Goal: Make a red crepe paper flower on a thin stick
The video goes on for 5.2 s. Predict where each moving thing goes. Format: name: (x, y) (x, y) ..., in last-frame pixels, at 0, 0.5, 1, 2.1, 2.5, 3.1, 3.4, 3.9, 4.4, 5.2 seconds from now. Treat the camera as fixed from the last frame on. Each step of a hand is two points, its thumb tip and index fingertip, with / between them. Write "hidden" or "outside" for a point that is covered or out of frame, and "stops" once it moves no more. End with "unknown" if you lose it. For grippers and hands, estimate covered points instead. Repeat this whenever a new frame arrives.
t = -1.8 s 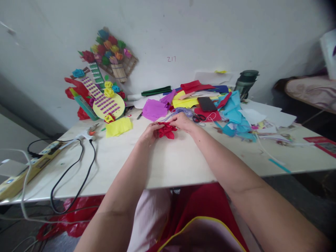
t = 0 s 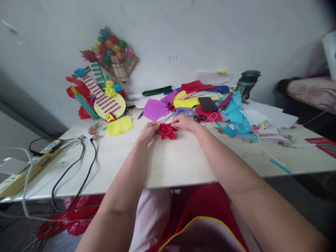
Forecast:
red crepe paper flower: (167, 132) (167, 130) (167, 129) (166, 128) (164, 125) (164, 124) (166, 125) (166, 127) (166, 128) (165, 134)
thin wooden stick: (170, 122) (170, 121) (169, 121) (171, 120) (174, 119) (174, 112) (173, 113) (173, 114) (171, 116) (168, 122)
left hand: (164, 125)/(164, 125) (162, 123)/(162, 124) (163, 125)/(163, 123) (166, 128)/(163, 122) (163, 125)/(160, 120) (161, 124)/(157, 116) (164, 125)/(159, 116) (159, 119)/(164, 121) (161, 118)/(165, 123) (164, 126)/(164, 126)
right hand: (171, 126)/(170, 128) (170, 123)/(168, 126) (169, 122)/(167, 125) (169, 122)/(166, 122) (170, 120)/(171, 123) (170, 117)/(176, 122) (170, 119)/(176, 121) (170, 119)/(177, 121) (168, 119)/(175, 121) (166, 124)/(172, 126)

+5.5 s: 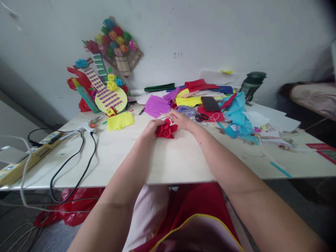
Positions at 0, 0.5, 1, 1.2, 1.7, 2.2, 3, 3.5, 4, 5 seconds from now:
right hand: (168, 115)/(170, 120) (169, 117)/(169, 120) (169, 120)/(172, 124) (170, 119)/(168, 120) (170, 118)/(168, 117) (170, 120)/(168, 118) (169, 122)/(165, 120) stops

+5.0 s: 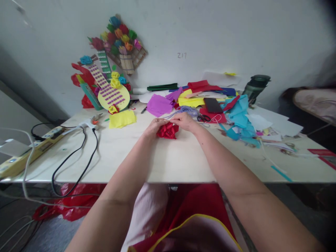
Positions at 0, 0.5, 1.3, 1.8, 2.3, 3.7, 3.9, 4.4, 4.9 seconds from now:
left hand: (170, 122)/(168, 124) (170, 123)/(169, 124) (170, 121)/(168, 124) (170, 122)/(167, 125) (170, 123)/(167, 125) (172, 123)/(169, 122) (172, 124)/(168, 122) (172, 125)/(170, 121) (164, 112)/(166, 120)

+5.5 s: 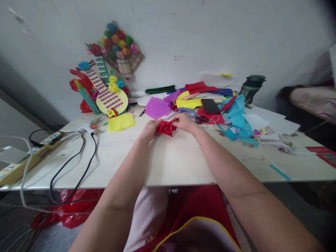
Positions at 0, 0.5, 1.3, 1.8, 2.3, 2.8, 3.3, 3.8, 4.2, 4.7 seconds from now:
thin wooden stick: (169, 120) (170, 120) (171, 120) (175, 119) (176, 119) (182, 121) (183, 120) (183, 120) (186, 118) (186, 118)
left hand: (164, 119)/(163, 125) (165, 119)/(163, 125) (164, 116)/(165, 124) (163, 115)/(165, 123) (164, 116)/(168, 121) (169, 126)/(168, 123) (168, 125)/(167, 123) (168, 124)/(165, 114) (166, 122)/(167, 117) (165, 122)/(166, 119)

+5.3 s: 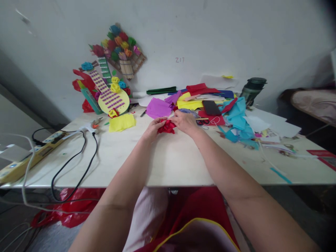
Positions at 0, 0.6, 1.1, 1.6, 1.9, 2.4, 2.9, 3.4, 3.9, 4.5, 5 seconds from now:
red crepe paper flower: (167, 127) (165, 126) (162, 124) (168, 125) (168, 126) (170, 128) (168, 129) (168, 133) stops
thin wooden stick: (187, 119) (187, 120) (176, 118) (176, 111) (175, 111) (171, 115) (171, 117) (170, 120) (170, 118) (171, 121) (171, 122)
left hand: (166, 122)/(166, 118) (167, 126)/(164, 119) (163, 123)/(161, 116) (164, 117)/(166, 117) (158, 114)/(171, 119) (161, 117)/(174, 120) (163, 121)/(168, 122) (167, 125)/(169, 123) stops

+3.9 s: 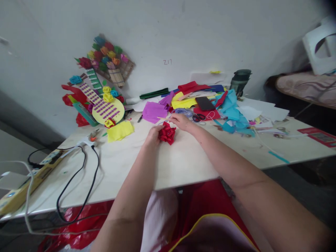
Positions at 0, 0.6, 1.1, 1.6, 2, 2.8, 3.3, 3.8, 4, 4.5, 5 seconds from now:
right hand: (169, 119)/(171, 123) (169, 123)/(166, 124) (169, 125)/(165, 126) (169, 126)/(164, 125) (168, 126)/(162, 125) (168, 125)/(165, 126) stops

